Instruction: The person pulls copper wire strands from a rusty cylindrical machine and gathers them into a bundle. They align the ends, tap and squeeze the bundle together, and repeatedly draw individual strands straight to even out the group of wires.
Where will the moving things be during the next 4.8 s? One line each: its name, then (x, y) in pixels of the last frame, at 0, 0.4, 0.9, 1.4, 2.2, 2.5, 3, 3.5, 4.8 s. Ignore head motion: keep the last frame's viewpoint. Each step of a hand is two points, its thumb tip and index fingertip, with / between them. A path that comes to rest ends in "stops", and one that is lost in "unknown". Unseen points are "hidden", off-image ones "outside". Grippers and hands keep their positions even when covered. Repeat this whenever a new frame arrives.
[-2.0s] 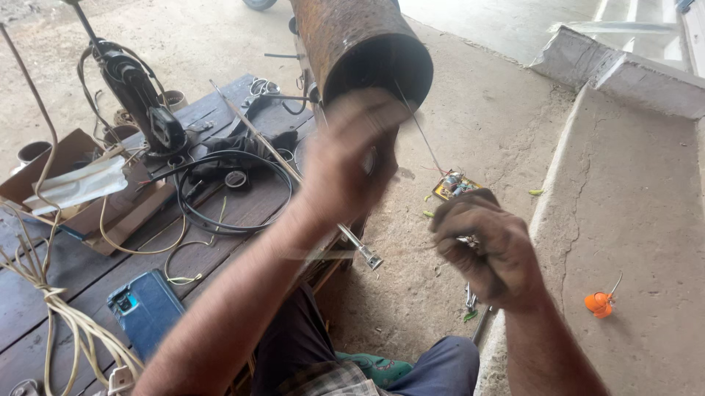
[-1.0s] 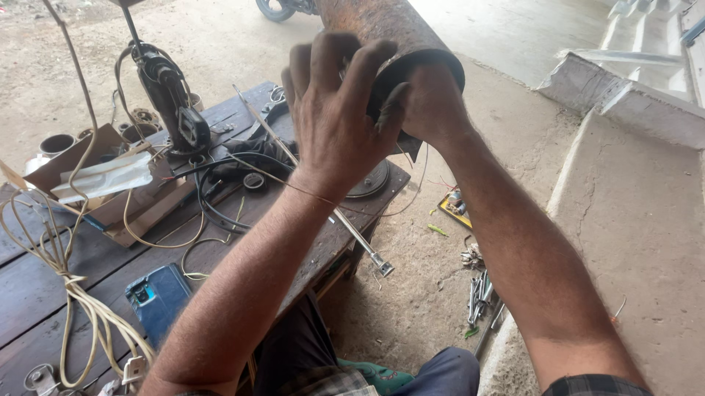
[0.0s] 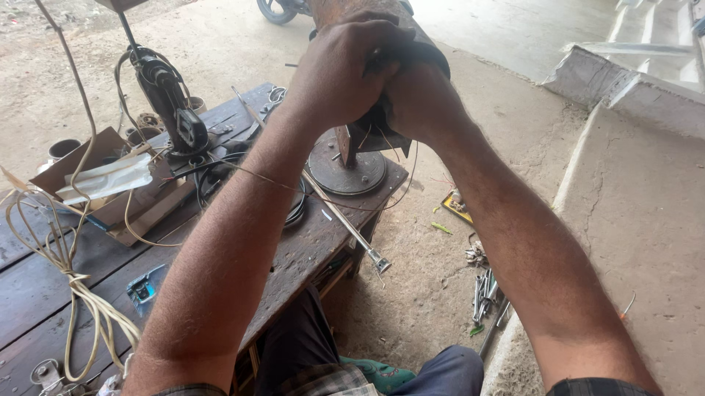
copper wire strands: (380, 209) (379, 214) (383, 219) (376, 224) (374, 221) (381, 222) (382, 206) (356, 226) (431, 170)
rusty metal cylinder on a swivel stand: (386, 44) (388, 44) (392, 47) (395, 49) (398, 50) (393, 56) (383, 73) (393, 61) (377, 61)
left hand: (393, 56)/(413, 34) (379, 61)/(402, 36) (378, 64)/(400, 36) (382, 65)/(399, 39) (387, 59)/(390, 32) (444, 56)/(409, 29) (415, 43)/(406, 31) (438, 43)/(409, 37) (353, 109)/(373, 37)
right hand: (388, 95)/(379, 89) (387, 91)/(380, 73) (376, 110)/(375, 93) (378, 90)/(371, 72) (389, 86)/(384, 71) (370, 91)/(368, 79) (360, 121)/(364, 106) (380, 107)/(377, 95) (394, 184)/(413, 163)

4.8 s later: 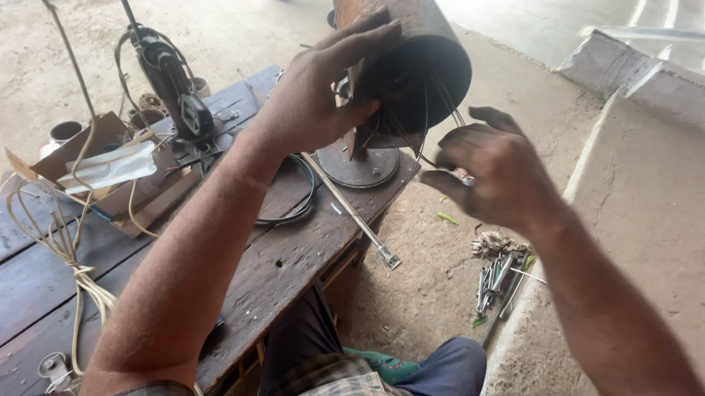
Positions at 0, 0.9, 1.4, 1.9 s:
copper wire strands: (454, 171) (431, 239) (390, 225) (366, 217)
left hand: (371, 102)/(400, 23) (361, 230)/(362, 189) (315, 79)/(319, 72) (405, 57)/(400, 26)
right hand: (414, 184)/(433, 162) (413, 268)/(410, 270) (419, 111)/(422, 110) (397, 95)/(398, 90)

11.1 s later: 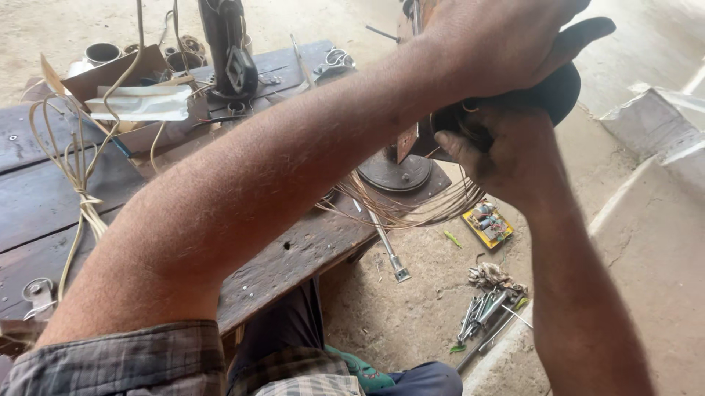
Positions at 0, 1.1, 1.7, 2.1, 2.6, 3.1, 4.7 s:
copper wire strands: (441, 211) (417, 226) (417, 218) (445, 227) (413, 213) (413, 232) (390, 197)
rusty metal cylinder on a swivel stand: (493, 55) (496, 63) (497, 70) (493, 65) (494, 67) (489, 74) (486, 70)
left hand: (601, 28)/(570, 8) (579, 28)/(541, 11) (575, 27)/(547, 12) (579, 30)/(544, 9) (585, 56)/(551, 18) (571, 74)/(556, 47) (532, 62)/(538, 47)
right hand: (444, 138)/(459, 127) (440, 176)/(447, 165) (423, 204)/(449, 165) (476, 236)/(475, 234) (439, 275)/(439, 201) (450, 199)/(459, 199) (447, 131)/(456, 134)

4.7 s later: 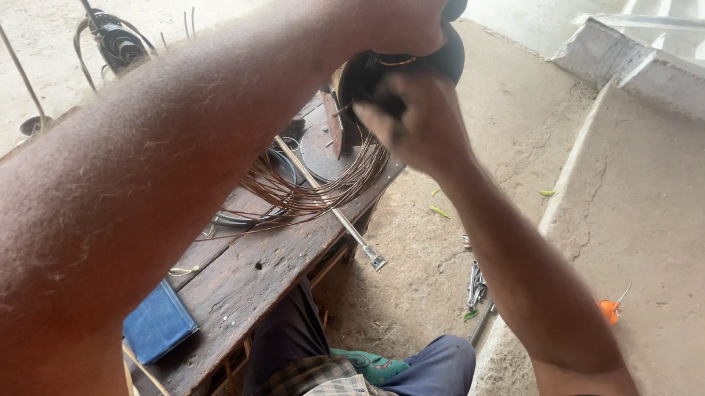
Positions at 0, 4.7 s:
copper wire strands: (336, 192) (537, 283)
right hand: (369, 115)/(380, 116) (630, 301)/(524, 290)

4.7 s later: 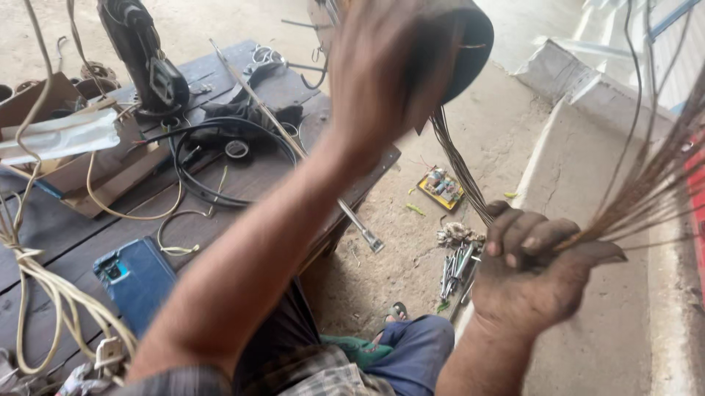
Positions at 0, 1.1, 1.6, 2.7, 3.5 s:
copper wire strands: (540, 251) (476, 242) (487, 252) (448, 145) (347, 245)
rusty metal cylinder on a swivel stand: hidden (406, 33) (406, 33) (395, 22) (405, 34)
right hand: (617, 262)/(529, 258) (426, 273)/(458, 178) (412, 194)/(429, 143) (435, 135)/(408, 123) (407, 218)/(366, 173)

